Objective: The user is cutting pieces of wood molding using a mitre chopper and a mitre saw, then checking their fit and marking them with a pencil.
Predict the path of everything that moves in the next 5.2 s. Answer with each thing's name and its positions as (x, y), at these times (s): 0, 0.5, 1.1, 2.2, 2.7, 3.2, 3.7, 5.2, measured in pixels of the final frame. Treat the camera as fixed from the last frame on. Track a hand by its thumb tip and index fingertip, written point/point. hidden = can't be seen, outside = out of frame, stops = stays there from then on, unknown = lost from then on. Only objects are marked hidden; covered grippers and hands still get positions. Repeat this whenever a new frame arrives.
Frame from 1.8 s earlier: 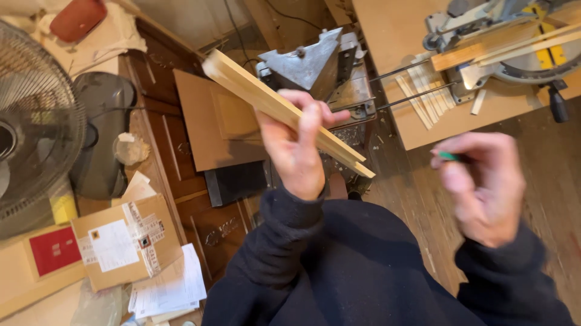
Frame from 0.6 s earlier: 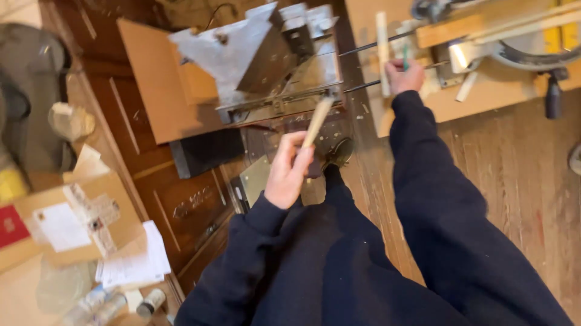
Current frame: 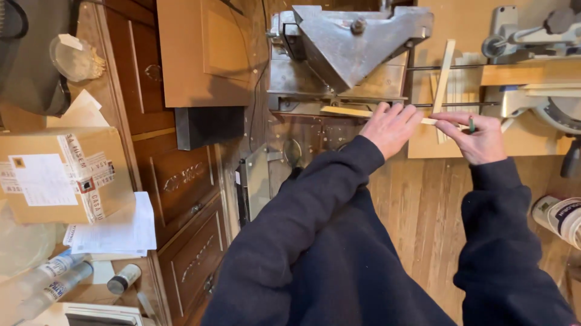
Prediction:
pale wood molding strip: (386, 117) (371, 96) (381, 90) (367, 96) (364, 80) (376, 84) (376, 88) (369, 90)
green pencil: (471, 125) (444, 92) (422, 90) (409, 109) (408, 93) (409, 96) (407, 99) (407, 101)
left hand: (404, 127)/(417, 110) (385, 114)/(386, 84) (380, 103)/(376, 89) (375, 104)/(369, 95) (375, 95)/(370, 85) (373, 101)/(371, 88) (376, 101)/(376, 87) (317, 95)/(312, 81)
right hand: (438, 122)/(436, 114) (422, 95)/(420, 90) (406, 95)/(403, 81) (395, 108)/(397, 90) (396, 97)/(400, 80) (399, 98)/(402, 81) (398, 100)/(400, 81) (403, 105)/(398, 86)

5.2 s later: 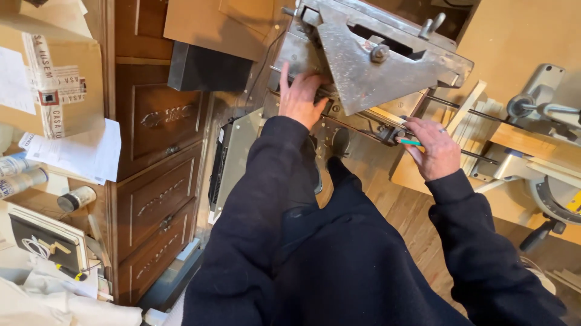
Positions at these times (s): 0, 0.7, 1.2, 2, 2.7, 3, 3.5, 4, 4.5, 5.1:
pale wood molding strip: (378, 115) (388, 121) (392, 116) (389, 119) stops
green pencil: (409, 142) (411, 143) (406, 143) (402, 144) stops
left hand: (325, 99)/(324, 83) (381, 133)/(389, 112) (380, 126)/(389, 110) (377, 128)/(382, 118) (379, 130)/(386, 116) (380, 130)/(384, 119) (378, 128)/(380, 120) (379, 132)/(385, 120) (378, 130)/(380, 121) (376, 131)/(380, 120)

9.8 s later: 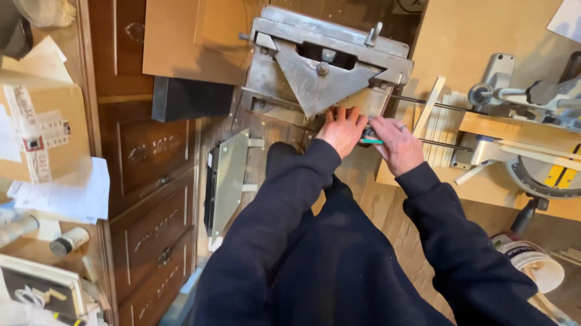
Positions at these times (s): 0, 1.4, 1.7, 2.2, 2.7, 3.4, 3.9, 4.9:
pale wood molding strip: (356, 119) (359, 120) (358, 120) (356, 120) (356, 120) (357, 122) (372, 183) (234, 244)
green pencil: (371, 141) (370, 147) (370, 146) (370, 146) (370, 144) (394, 134) (447, 218) (308, 308)
left hand: (353, 128)/(354, 120) (355, 131)/(354, 124) (354, 131)/(353, 123) (354, 131)/(353, 124) (353, 131)/(353, 123) (354, 128)/(354, 119) (348, 191)/(343, 166) (199, 243)/(165, 223)
right hand: (374, 149)/(371, 124) (373, 149)/(372, 123) (372, 147)/(372, 122) (372, 148)/(371, 124) (372, 148)/(370, 123) (383, 136)/(383, 124) (408, 195)/(412, 184) (289, 266)/(292, 266)

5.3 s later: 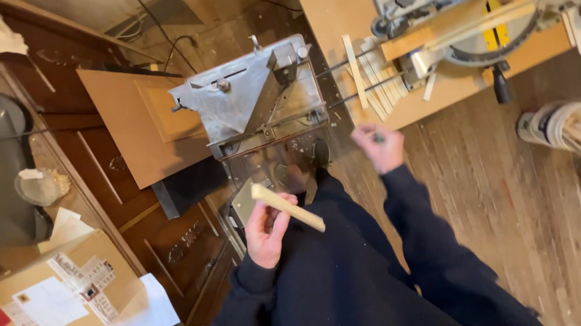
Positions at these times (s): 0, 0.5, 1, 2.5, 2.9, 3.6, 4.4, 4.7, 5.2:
pale wood molding strip: (289, 208) (280, 198) (251, 213) (215, 89) (196, 112) (196, 142) (361, 109) (332, 167) (344, 164)
pale wood molding strip: (355, 72) (364, 80) (296, 109) (248, 70) (231, 90) (230, 114) (189, 182) (229, 192) (228, 178)
green pencil: (377, 138) (384, 86) (335, 156) (270, 120) (270, 167) (281, 201) (373, 152) (350, 192) (357, 188)
left hand: (286, 212)/(284, 199) (279, 199)/(278, 173) (270, 241)/(264, 240) (203, 116)/(194, 85) (193, 135)/(192, 105) (197, 164)/(199, 136) (127, 196)/(136, 168) (177, 210)/(183, 175) (173, 184)/(182, 157)
right hand: (356, 134)/(359, 128) (365, 95)/(371, 95) (296, 176)/(284, 161) (227, 113)/(219, 91) (234, 147)/(222, 122) (236, 184)/(230, 161) (352, 145)/(346, 130) (311, 218)/(301, 186) (307, 194)/(303, 189)

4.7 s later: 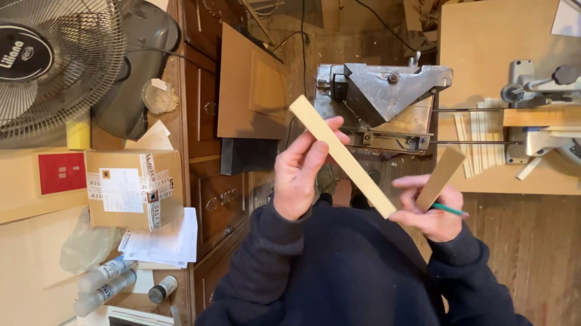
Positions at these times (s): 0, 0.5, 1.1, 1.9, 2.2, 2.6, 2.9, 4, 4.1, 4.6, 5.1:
pale wood molding strip: (439, 179) (458, 180) (450, 169) (483, 92) hidden hidden hidden hidden hidden hidden hidden
pale wood molding strip: (342, 157) (336, 147) (319, 142) (290, 119) (293, 108) (311, 115) stops
green pencil: (448, 209) (462, 206) (460, 198) (453, 115) hidden hidden hidden (447, 127) (447, 127) hidden hidden
left hand: (321, 144)/(333, 120) (308, 126)/(321, 110) (294, 128)/(301, 110) (306, 128)/(315, 113) (308, 116)/(314, 103) (324, 121)/(334, 109) (331, 126)/(337, 111) stops
right hand: (392, 217)/(399, 184) (406, 192)/(403, 187) (420, 181)/(415, 183) (449, 102)/(460, 99) (444, 114)/(455, 113) (445, 134)/(454, 136) (438, 172)/(447, 175) (435, 116)/(450, 120) (435, 117)/(450, 120) (447, 119)/(446, 117) (438, 146)/(437, 144)

